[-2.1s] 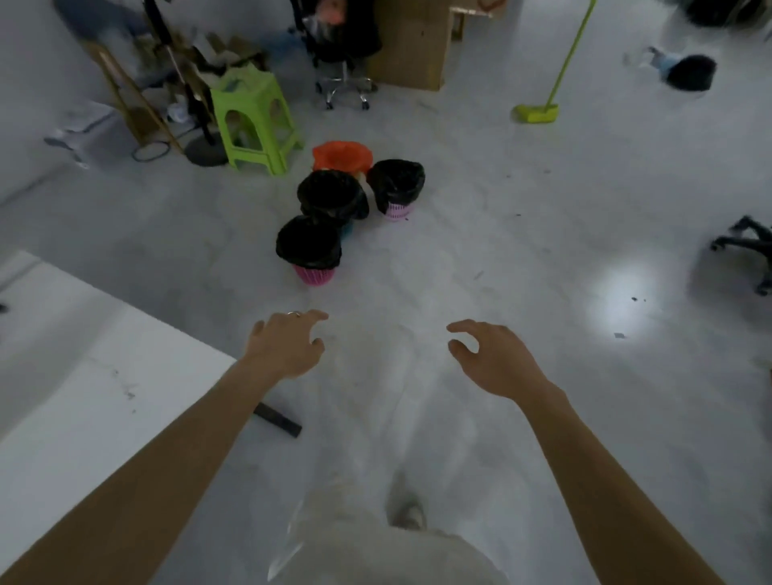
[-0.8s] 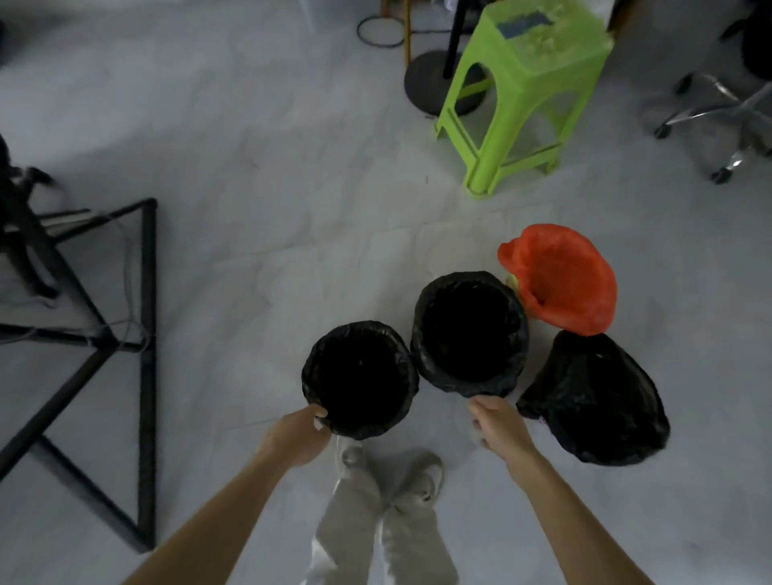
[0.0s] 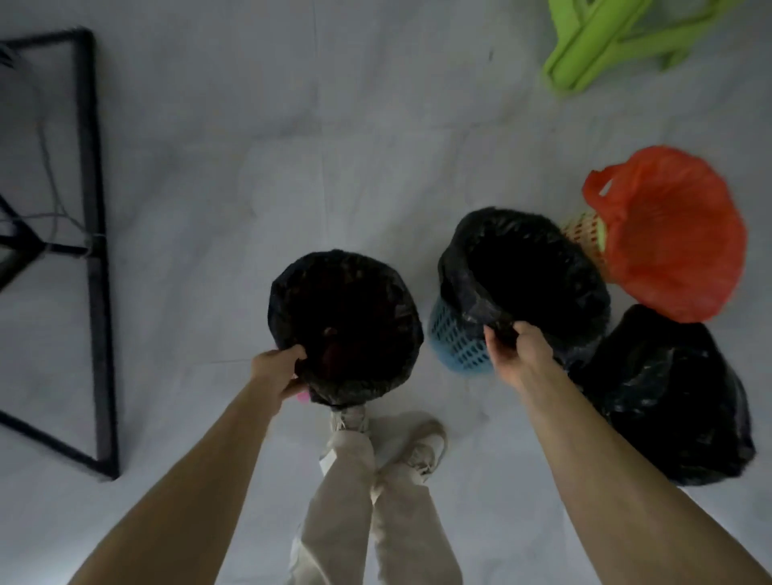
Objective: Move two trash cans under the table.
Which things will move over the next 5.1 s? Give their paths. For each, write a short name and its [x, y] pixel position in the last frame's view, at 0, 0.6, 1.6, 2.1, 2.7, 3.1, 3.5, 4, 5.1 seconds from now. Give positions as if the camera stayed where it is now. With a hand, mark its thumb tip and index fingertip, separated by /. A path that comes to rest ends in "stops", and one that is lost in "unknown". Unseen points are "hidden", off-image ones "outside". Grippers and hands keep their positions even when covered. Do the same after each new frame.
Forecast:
pink trash can with black liner: [345, 327] outside outside outside outside outside outside outside outside
blue trash can with black liner: [519, 292] hidden hidden hidden hidden hidden outside outside outside

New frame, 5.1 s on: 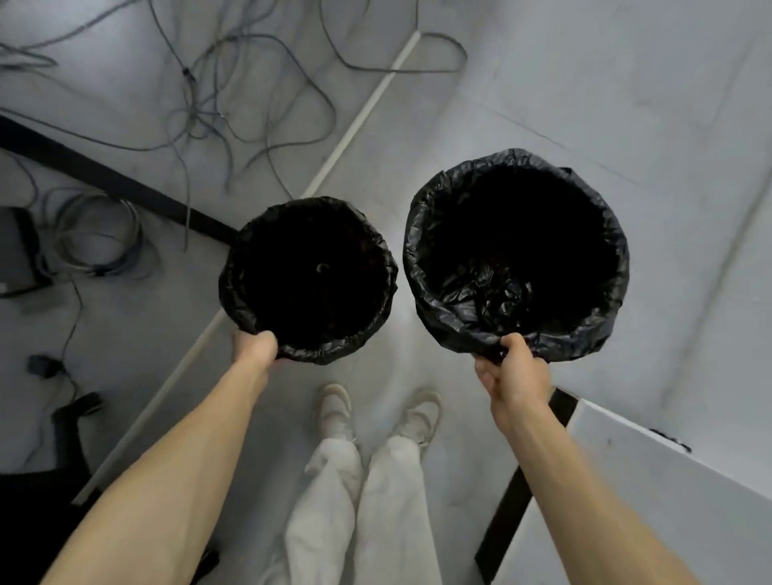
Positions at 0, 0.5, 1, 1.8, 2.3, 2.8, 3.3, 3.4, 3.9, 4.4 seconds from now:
pink trash can with black liner: [309, 280] [301, 276] [329, 256] stops
blue trash can with black liner: [516, 256] [518, 272] [544, 208] outside outside outside outside outside outside outside
left hand: [270, 341]/[257, 326] [255, 322]/[255, 325] outside/[439, 125] unknown
right hand: [499, 343]/[494, 341] [510, 347]/[507, 352] outside unknown

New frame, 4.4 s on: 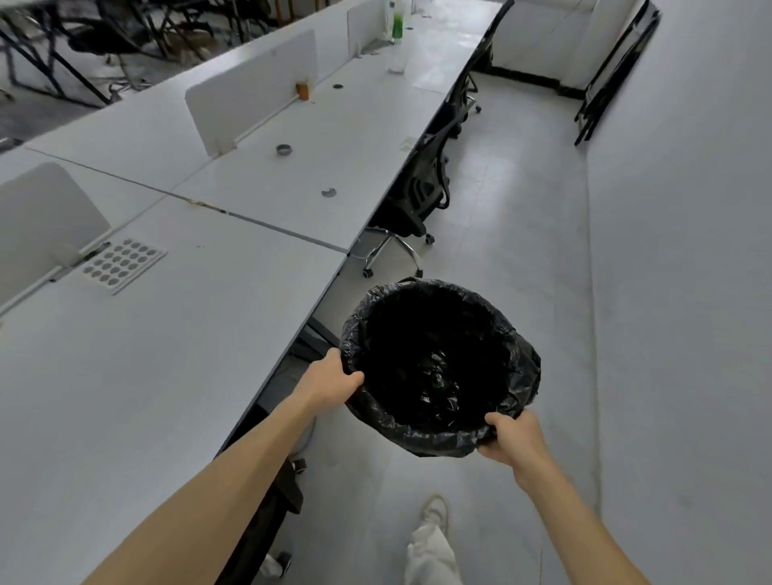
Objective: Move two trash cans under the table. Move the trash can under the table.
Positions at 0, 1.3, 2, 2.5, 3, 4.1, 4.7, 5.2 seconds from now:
blue trash can with black liner: [439, 367] [377, 378] [375, 378] [375, 378] [375, 378] hidden hidden hidden
left hand: [361, 371]/[343, 365] [316, 309]/[308, 284] [333, 306]/[330, 305] [255, 382]/[249, 379] outside unknown
right hand: [489, 421]/[492, 409] [376, 390]/[379, 392] [388, 314]/[378, 313] [322, 335]/[307, 335] outside unknown

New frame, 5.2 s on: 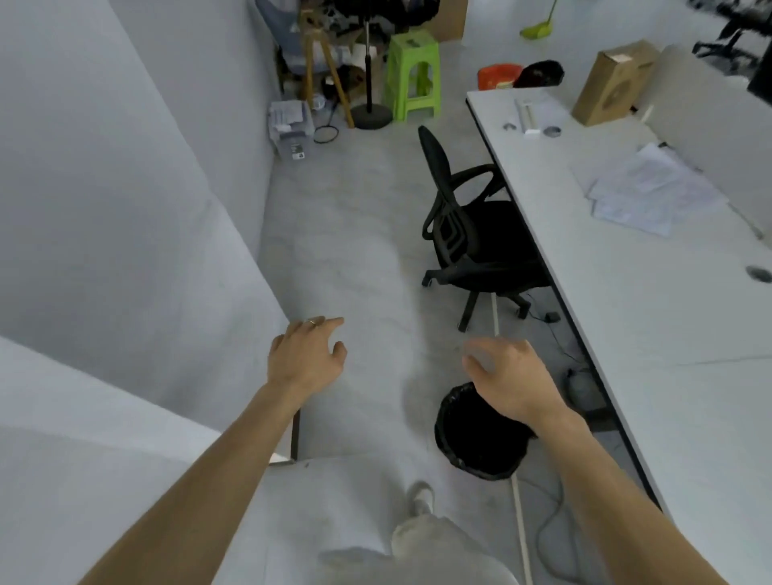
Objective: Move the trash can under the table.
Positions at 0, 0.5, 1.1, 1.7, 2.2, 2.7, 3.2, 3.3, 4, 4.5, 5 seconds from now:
left hand: [339, 340]/[339, 313] [321, 193]/[321, 186] [358, 68]/[362, 65] [376, 11]/[380, 10] outside outside outside outside [522, 4]/[518, 13] [518, 49]/[516, 54] [510, 80]/[510, 86]
right hand: [473, 359]/[467, 359] [394, 169]/[393, 173] [409, 62]/[410, 64] [423, 3]/[425, 5] outside outside outside outside outside/[553, 6] [542, 45]/[542, 44] [543, 82]/[542, 89]

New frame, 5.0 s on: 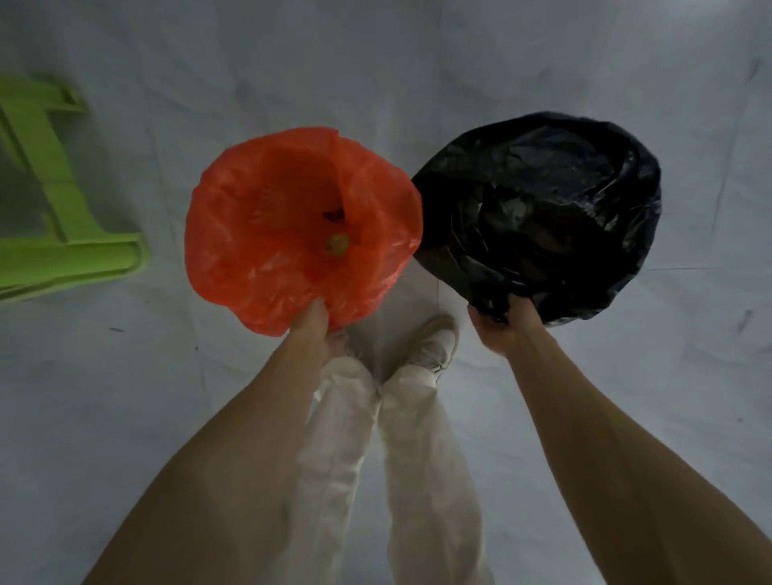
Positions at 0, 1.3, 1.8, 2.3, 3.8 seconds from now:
yellow trash can with orange liner: [304, 229] hidden outside hidden outside
lilac trash can with black liner: [539, 217] hidden hidden hidden outside

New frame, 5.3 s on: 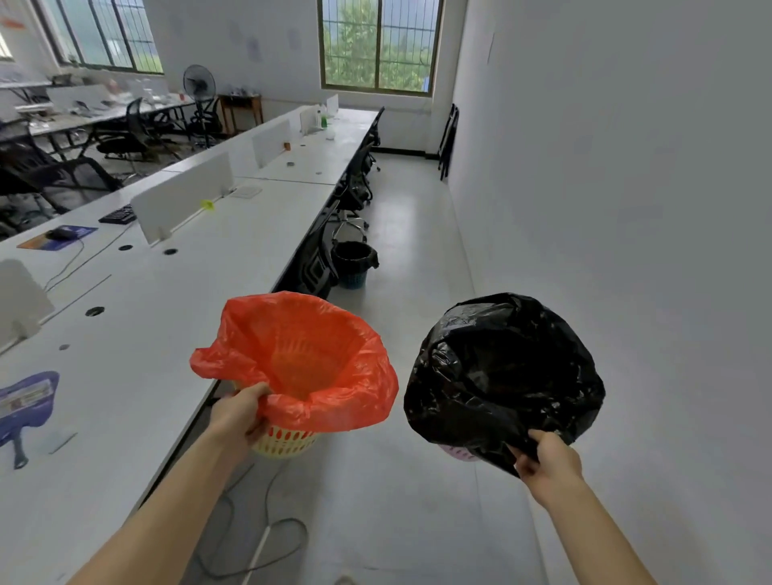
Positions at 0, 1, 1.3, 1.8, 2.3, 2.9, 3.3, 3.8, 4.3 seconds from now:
yellow trash can with orange liner: [299, 368] [388, 191] [385, 179] [399, 155] [405, 141] [402, 143] [401, 147] [392, 157] [387, 177]
lilac trash can with black liner: [503, 380] [469, 196] [458, 184] [460, 160] [451, 142] [441, 137] [434, 141] [412, 145] [392, 170]
left hand: [272, 385]/[266, 387] [375, 192]/[370, 196] [377, 180]/[372, 184] [391, 155]/[388, 157] [399, 141]/[396, 144] [398, 141]/[396, 144] [396, 146]/[395, 148] [389, 155]/[387, 160] [385, 177]/[385, 179]
right hand: [525, 439]/[527, 433] [475, 215]/[476, 216] [466, 198]/[466, 199] [464, 171]/[465, 173] [457, 151]/[457, 153] [447, 143]/[448, 144] [440, 144]/[440, 146] [421, 148]/[421, 147] [403, 171]/[403, 169]

